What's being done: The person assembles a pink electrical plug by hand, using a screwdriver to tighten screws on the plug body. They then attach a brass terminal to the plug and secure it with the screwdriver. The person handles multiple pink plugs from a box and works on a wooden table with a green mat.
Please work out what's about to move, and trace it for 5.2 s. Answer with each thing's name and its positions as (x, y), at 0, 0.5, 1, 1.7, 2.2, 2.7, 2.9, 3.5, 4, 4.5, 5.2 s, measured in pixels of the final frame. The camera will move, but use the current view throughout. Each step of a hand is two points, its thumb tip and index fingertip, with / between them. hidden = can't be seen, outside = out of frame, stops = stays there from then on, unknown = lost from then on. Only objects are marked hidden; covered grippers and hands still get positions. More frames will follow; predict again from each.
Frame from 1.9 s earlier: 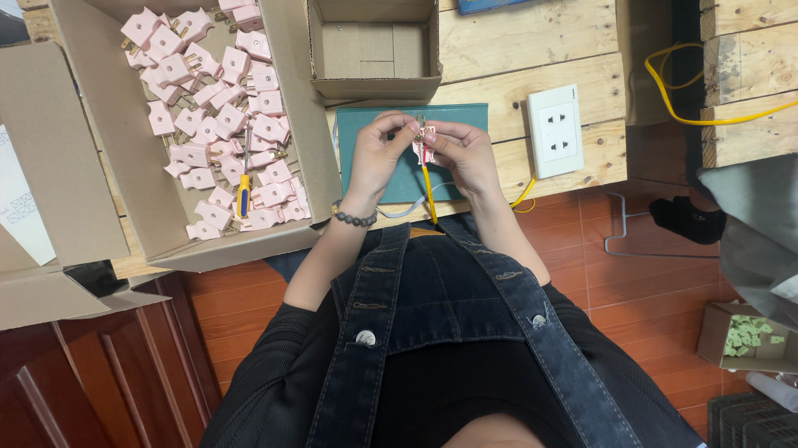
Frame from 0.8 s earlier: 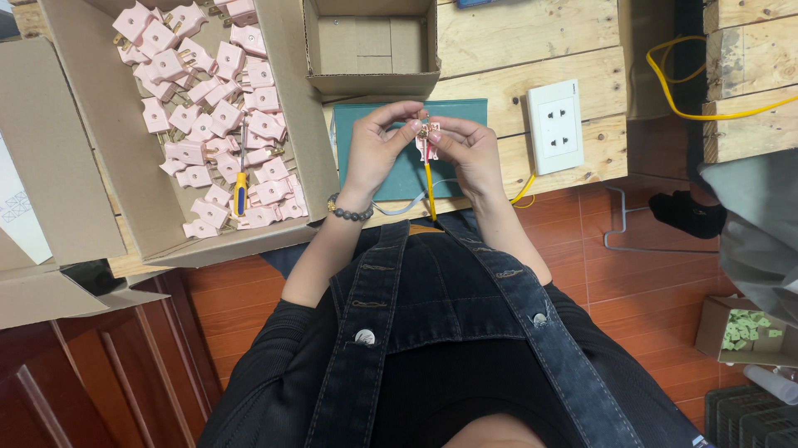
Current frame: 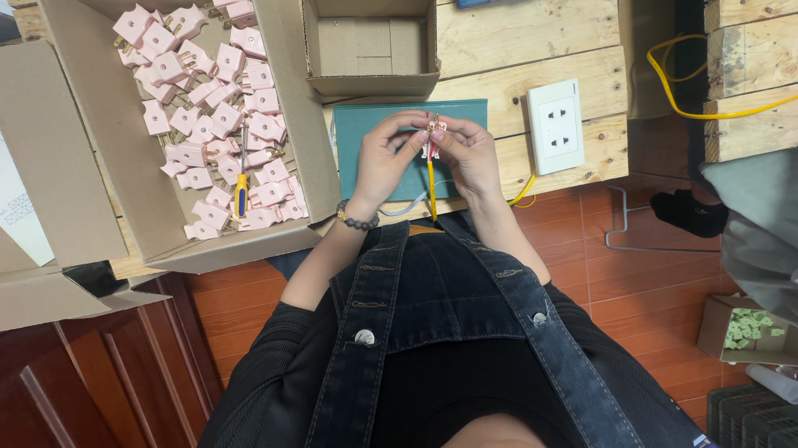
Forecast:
right hand: (430, 130)/(436, 117) (423, 135)/(437, 117) (432, 126)/(434, 114) (437, 110)/(436, 111) (438, 110)/(431, 106) (431, 115)/(429, 109) (430, 114)/(431, 108) (437, 115)/(444, 113) (433, 130)/(439, 119) stops

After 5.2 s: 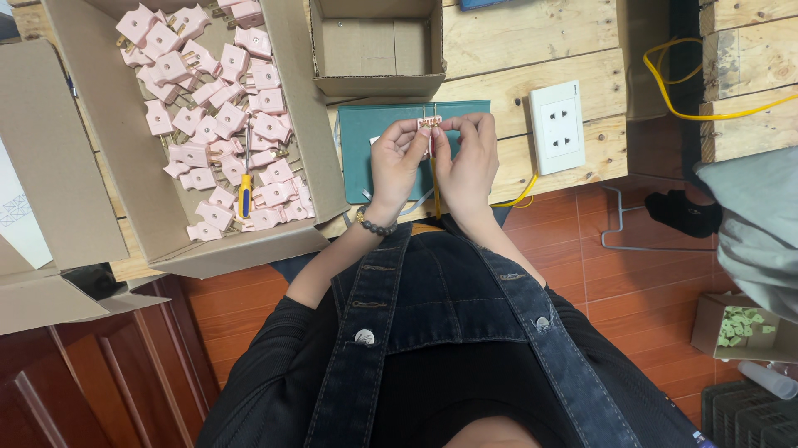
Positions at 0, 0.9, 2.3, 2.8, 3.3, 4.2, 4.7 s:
pink plug body with brass prongs: (429, 133) (433, 134) (437, 133) (438, 132) (437, 134) (449, 131) (451, 130)
pink plug cover: (374, 141) (374, 141) hidden hidden hidden (384, 139) (398, 132)
left hand: (426, 127)/(427, 121) (430, 130)/(431, 123) (430, 132)/(430, 126) (424, 132)/(426, 124) (429, 130)/(427, 130) (390, 140)/(384, 122) (402, 139)/(392, 108)
right hand: (437, 126)/(444, 128) (437, 128)/(443, 131) (441, 124)/(430, 107) (443, 123)/(431, 110) (443, 126)/(432, 116) (446, 122)/(439, 115) (448, 119)/(443, 111)

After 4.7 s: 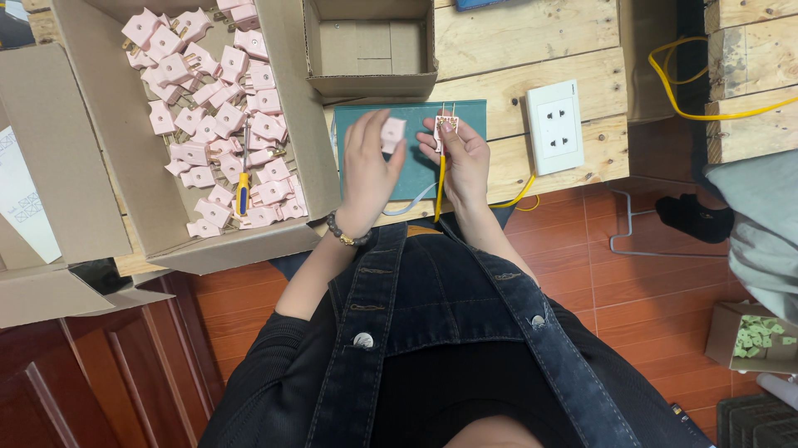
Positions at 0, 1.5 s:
pink plug cover: (391, 133) (449, 130)
left hand: (397, 141)/(387, 110) (445, 150)/(446, 133)
right hand: (444, 121)/(440, 114) (441, 146)/(456, 113)

